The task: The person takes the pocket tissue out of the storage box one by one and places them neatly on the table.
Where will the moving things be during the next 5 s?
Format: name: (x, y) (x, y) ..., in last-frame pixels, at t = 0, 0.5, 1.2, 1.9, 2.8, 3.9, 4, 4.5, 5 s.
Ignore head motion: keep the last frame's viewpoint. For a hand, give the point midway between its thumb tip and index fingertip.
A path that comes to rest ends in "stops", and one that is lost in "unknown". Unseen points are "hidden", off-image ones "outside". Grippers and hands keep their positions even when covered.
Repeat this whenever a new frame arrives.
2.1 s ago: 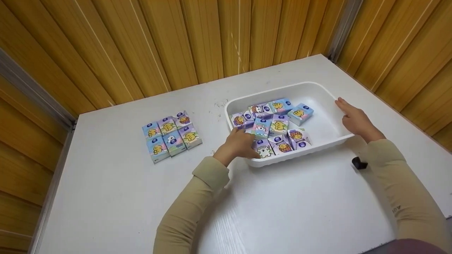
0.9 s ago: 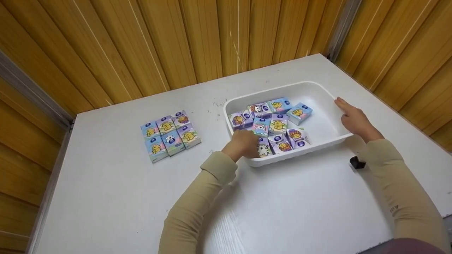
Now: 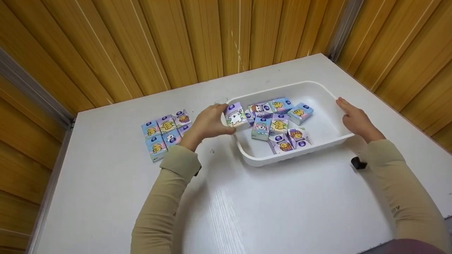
purple tissue pack with white cartoon animal: (235, 115) (215, 127) (204, 149) (200, 152) stops
left hand: (237, 120) (216, 131) (204, 152) (200, 158) (249, 139) (281, 151) stops

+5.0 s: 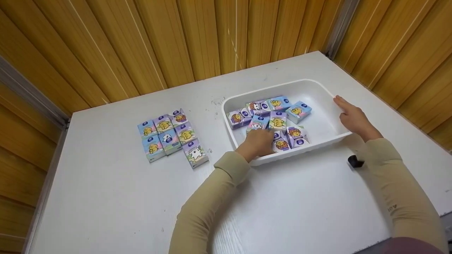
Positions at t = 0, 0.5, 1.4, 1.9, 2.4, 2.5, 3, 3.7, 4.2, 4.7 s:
purple tissue pack with orange cartoon character: (280, 143) (278, 143) (261, 132) (247, 130) (231, 135) (226, 136) (206, 145) (185, 155) (179, 160) (180, 161)
left hand: (278, 148) (276, 143) (260, 134) (247, 131) (231, 136) (227, 137) (207, 146) (186, 156) (180, 162) (180, 164)

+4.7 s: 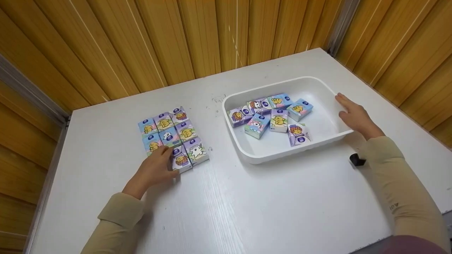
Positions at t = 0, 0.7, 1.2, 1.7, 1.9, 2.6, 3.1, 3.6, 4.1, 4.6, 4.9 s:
left hand: (181, 162) (189, 154) (210, 143) (237, 132) (243, 129) (255, 131) (257, 137) (257, 140) (261, 140) (259, 132) (259, 132)

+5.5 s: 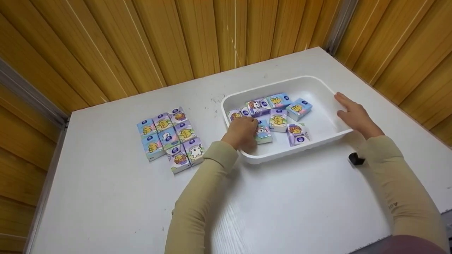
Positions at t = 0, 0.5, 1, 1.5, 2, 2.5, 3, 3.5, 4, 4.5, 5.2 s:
blue tissue pack with white and pink cartoon animal: (263, 131) (264, 132) (264, 131) (258, 123) (244, 119) (223, 123) (201, 137) (182, 146) (165, 157) (160, 163) (160, 168)
left hand: (258, 136) (260, 138) (262, 131) (259, 124) (245, 121) (224, 125) (201, 138) (182, 148) (166, 158) (161, 164) (161, 171)

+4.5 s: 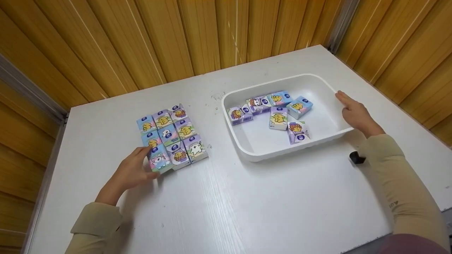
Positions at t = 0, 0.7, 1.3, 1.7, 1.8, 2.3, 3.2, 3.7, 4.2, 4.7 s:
left hand: (160, 161) (161, 167) (163, 166) (173, 160) (177, 159) (202, 153) (240, 127) (245, 122) (245, 122) (240, 119)

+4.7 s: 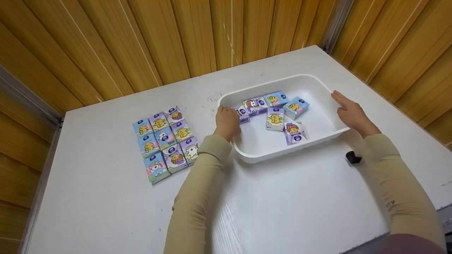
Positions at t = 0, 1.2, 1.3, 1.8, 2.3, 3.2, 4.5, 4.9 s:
purple tissue pack with orange cartoon character: (242, 115) (247, 125) (247, 125) (247, 126) (249, 127) (246, 117) (221, 125) (213, 140)
left hand: (237, 121) (245, 123) (246, 123) (244, 127) (245, 128) (245, 119) (224, 128) (215, 143)

